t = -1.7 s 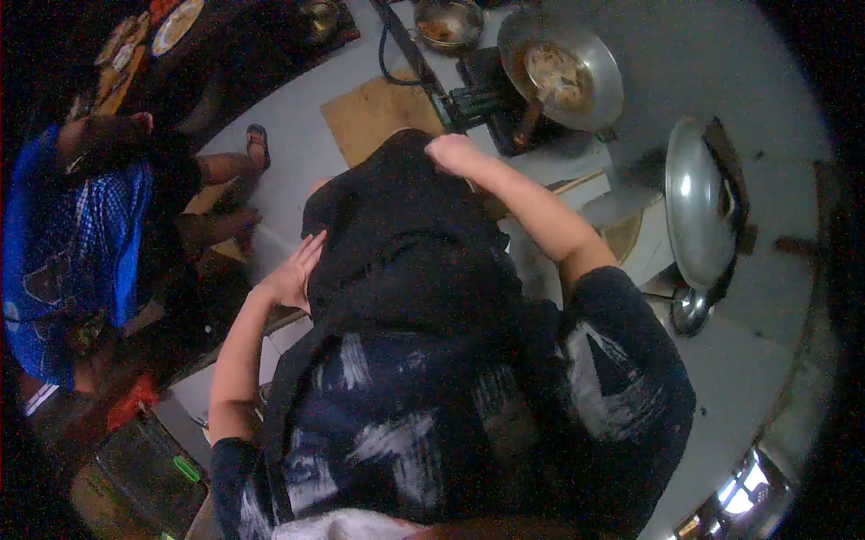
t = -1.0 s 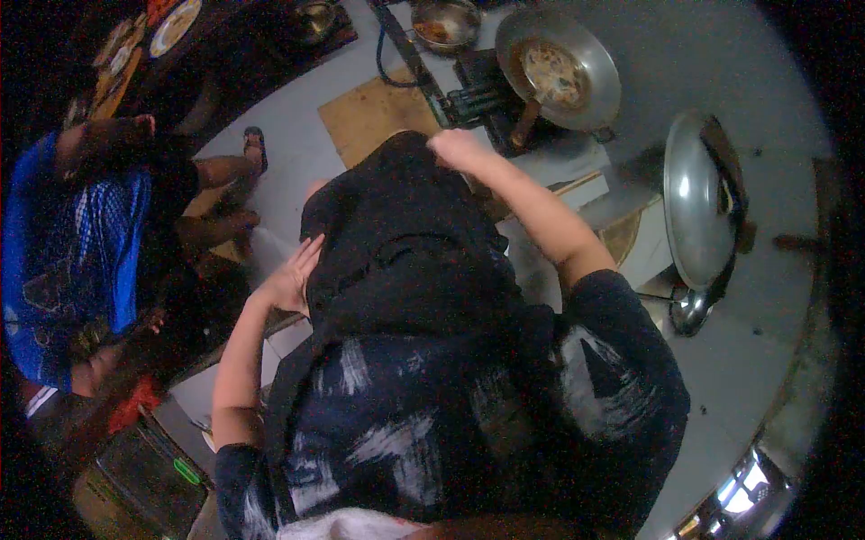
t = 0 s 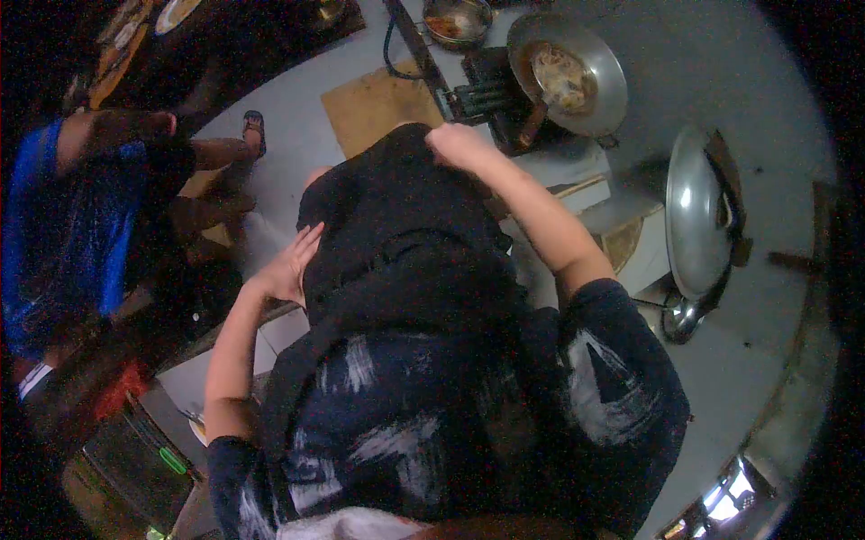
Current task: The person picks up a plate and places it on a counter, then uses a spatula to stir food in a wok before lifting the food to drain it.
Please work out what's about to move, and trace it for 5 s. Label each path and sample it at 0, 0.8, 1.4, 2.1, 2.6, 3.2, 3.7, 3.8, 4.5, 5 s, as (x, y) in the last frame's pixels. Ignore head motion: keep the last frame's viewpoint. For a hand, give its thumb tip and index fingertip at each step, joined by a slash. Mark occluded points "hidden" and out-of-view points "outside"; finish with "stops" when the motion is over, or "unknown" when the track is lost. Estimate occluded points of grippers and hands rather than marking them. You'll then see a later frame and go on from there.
right hand: (443, 146)/(443, 146) (437, 155)/(434, 148) (434, 157)/(431, 155) (437, 162)/(435, 157) (432, 157)/(428, 152) (434, 167)/(432, 160) (428, 160)/(428, 158) (431, 152)/(430, 150) (427, 171)/(425, 168) (431, 162)/(428, 162)

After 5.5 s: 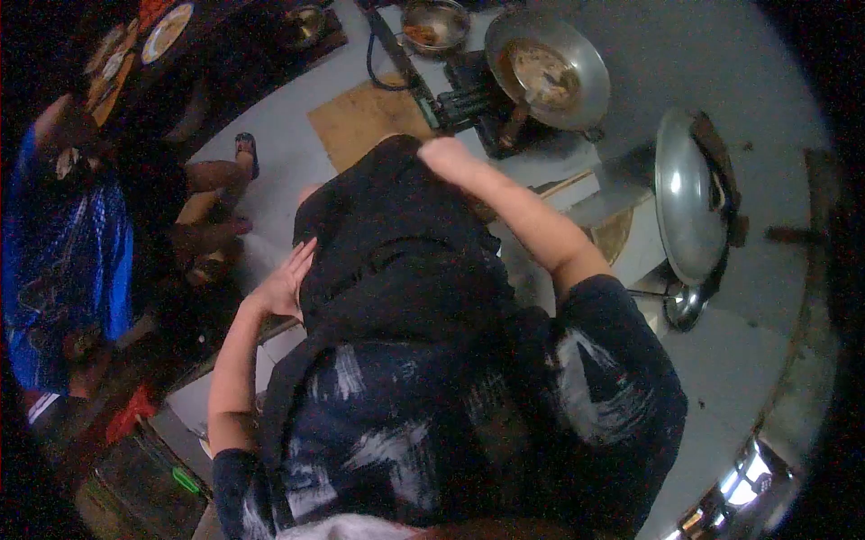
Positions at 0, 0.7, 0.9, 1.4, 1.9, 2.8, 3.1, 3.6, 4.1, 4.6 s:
right hand: (435, 157)/(434, 157) (438, 159)/(438, 158) (444, 151)/(442, 150) (442, 160)/(442, 161) (440, 167)/(439, 166) (449, 161)/(446, 162) (394, 143)/(402, 143) (372, 182)/(376, 176) stops

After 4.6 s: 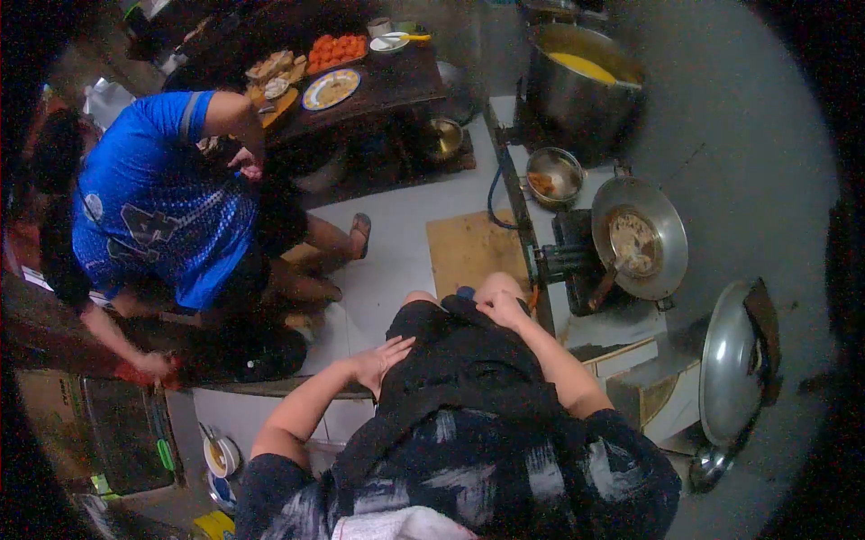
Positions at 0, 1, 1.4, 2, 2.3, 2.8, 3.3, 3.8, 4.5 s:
left hand: (377, 397)/(415, 345) (375, 396)/(411, 343) (373, 394)/(411, 344) (375, 394)/(410, 343) (372, 394)/(410, 343) (371, 392)/(409, 342) (372, 393)/(410, 341) (372, 392)/(410, 340) (379, 378)/(405, 340)

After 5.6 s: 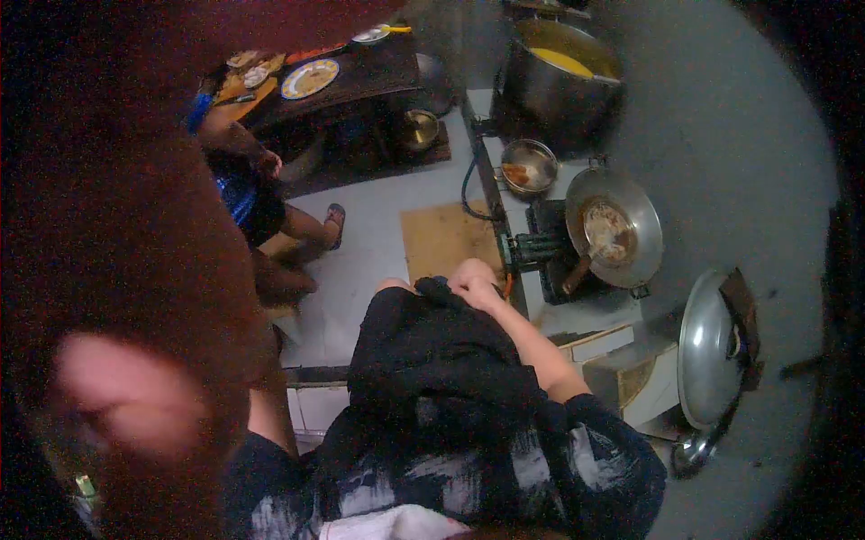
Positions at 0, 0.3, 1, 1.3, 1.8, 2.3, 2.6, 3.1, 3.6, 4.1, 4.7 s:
right hand: (455, 285)/(457, 282) (456, 290)/(459, 287) (452, 288)/(455, 288) (453, 290)/(457, 289) (454, 288)/(457, 283) (455, 289)/(456, 286) (459, 287)/(458, 285) (453, 291)/(456, 287) (449, 289)/(453, 286) (463, 283)/(477, 263) (462, 285)/(479, 263)

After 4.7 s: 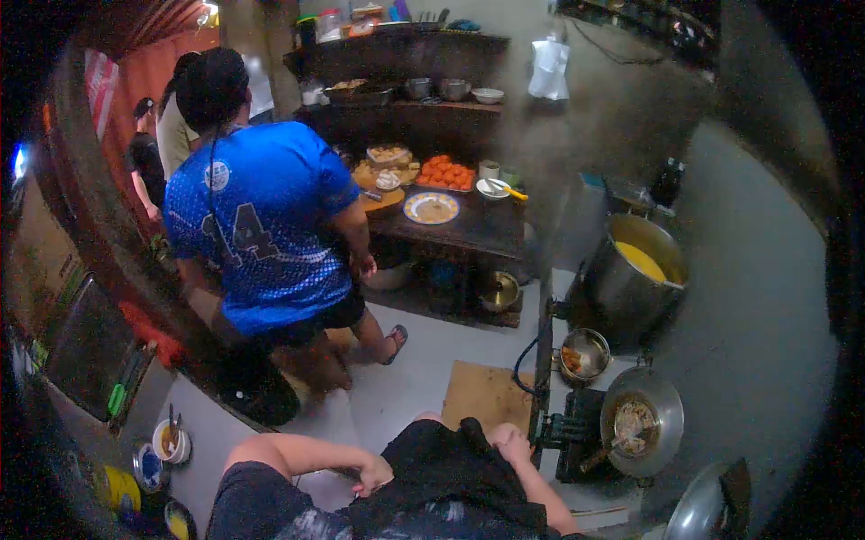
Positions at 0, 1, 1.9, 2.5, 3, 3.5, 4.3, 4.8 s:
wire skimmer with wooden handle and fried food: (629, 432) (629, 432) (674, 401) (680, 394) (699, 375) (701, 384) (684, 394) (712, 374)
right hand: (496, 440)/(517, 427) (596, 478)/(579, 468) (623, 457)/(621, 458) (636, 445)/(635, 446) (646, 437)/(642, 438) (654, 443)/(650, 447) (644, 442)/(641, 442) (662, 440)/(658, 441)

